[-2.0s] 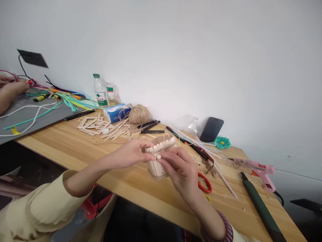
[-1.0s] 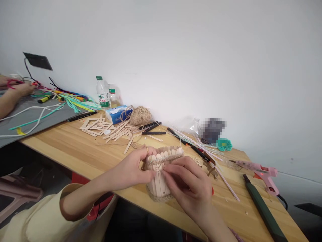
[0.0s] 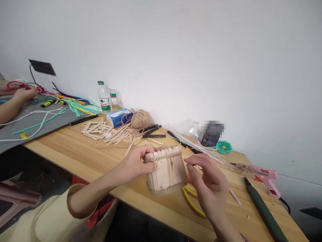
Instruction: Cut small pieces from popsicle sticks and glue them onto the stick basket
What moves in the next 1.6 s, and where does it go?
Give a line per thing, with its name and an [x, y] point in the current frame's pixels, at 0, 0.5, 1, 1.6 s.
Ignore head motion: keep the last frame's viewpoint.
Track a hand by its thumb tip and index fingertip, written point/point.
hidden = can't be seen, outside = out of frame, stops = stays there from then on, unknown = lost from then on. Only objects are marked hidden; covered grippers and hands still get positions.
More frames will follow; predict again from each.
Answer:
popsicle stick basket: [165, 169] [160, 155] [165, 165] [151, 144]
small round wooden piece: [185, 160] [176, 159] [163, 161] [177, 189]
left hand: [157, 167]/[152, 162] [156, 155]/[149, 151] [161, 160]/[159, 160] [160, 161]/[161, 155]
right hand: [188, 165]/[184, 165] [178, 164]/[174, 163] [167, 166]/[163, 163] [182, 190]/[178, 190]

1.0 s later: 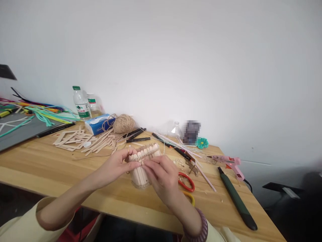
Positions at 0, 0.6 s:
popsicle stick basket: [144, 165] [131, 147]
small round wooden piece: [142, 162] [156, 187]
right hand: [146, 166]/[143, 164] [160, 186]/[157, 187]

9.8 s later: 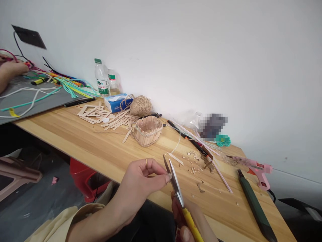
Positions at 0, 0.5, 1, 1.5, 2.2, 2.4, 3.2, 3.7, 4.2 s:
red and yellow handled scissors: hidden hidden hidden [200, 181] [195, 190] [184, 201] [181, 198] stops
small round wooden piece: [170, 176] [169, 179] [169, 176] [173, 182] [175, 173] [173, 170] [174, 169] [173, 169] [171, 169]
left hand: [171, 176]/[166, 178] [169, 178]/[166, 180] [170, 175]/[166, 176] [171, 181]/[170, 180] [175, 172]/[172, 173] [173, 168]/[170, 170] [174, 168]/[170, 171] [173, 168]/[169, 175] [171, 170]/[168, 174]

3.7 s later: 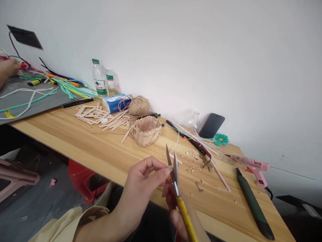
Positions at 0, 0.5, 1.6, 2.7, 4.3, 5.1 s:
red and yellow handled scissors: [178, 196] [178, 196] [185, 196] [179, 198] hidden [182, 200]
right hand: [171, 213]/[162, 196] [173, 211]/[164, 187] [181, 213]/[172, 210] [175, 217]/[163, 204] unknown

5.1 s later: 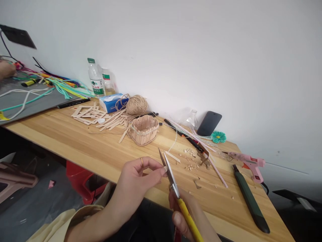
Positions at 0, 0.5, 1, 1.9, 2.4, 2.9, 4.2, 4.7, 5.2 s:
red and yellow handled scissors: [179, 197] [179, 199] [180, 200] [180, 200] [183, 200] [206, 176] [181, 197] [182, 199] [183, 198]
small round wooden piece: [166, 169] [166, 172] [166, 173] [167, 174] [166, 169] [170, 176] [169, 168] [169, 169] [166, 169]
left hand: [166, 170]/[164, 172] [166, 171]/[163, 175] [165, 173]/[163, 177] [168, 174]/[164, 179] [165, 169]/[164, 172] [168, 175]/[168, 178] [167, 169]/[165, 169] [167, 170]/[164, 171] [166, 169]/[164, 172]

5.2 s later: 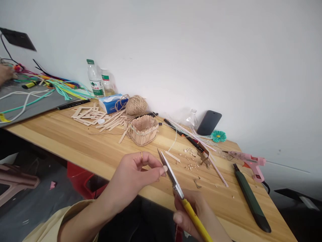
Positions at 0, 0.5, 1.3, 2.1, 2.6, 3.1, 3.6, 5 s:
red and yellow handled scissors: [183, 198] [201, 145] [194, 138] [200, 136] [201, 138] [191, 142] [196, 143] [201, 137]
small round wooden piece: [165, 168] [159, 145] [179, 142] [181, 140] [183, 142] [180, 142] [172, 158] [172, 158]
left hand: [165, 169]/[163, 171] [162, 148]/[157, 147] [179, 140]/[179, 140] [179, 136]/[179, 141] [179, 139]/[179, 136] [178, 139]/[180, 140] [177, 140]/[176, 143] [173, 153]/[178, 159]
right hand: [170, 213]/[181, 218] [187, 149]/[195, 152] [179, 142]/[182, 138] [184, 138]/[187, 138] [183, 139]/[187, 139] [180, 146]/[183, 145] [181, 143]/[182, 143] [188, 138]/[189, 137]

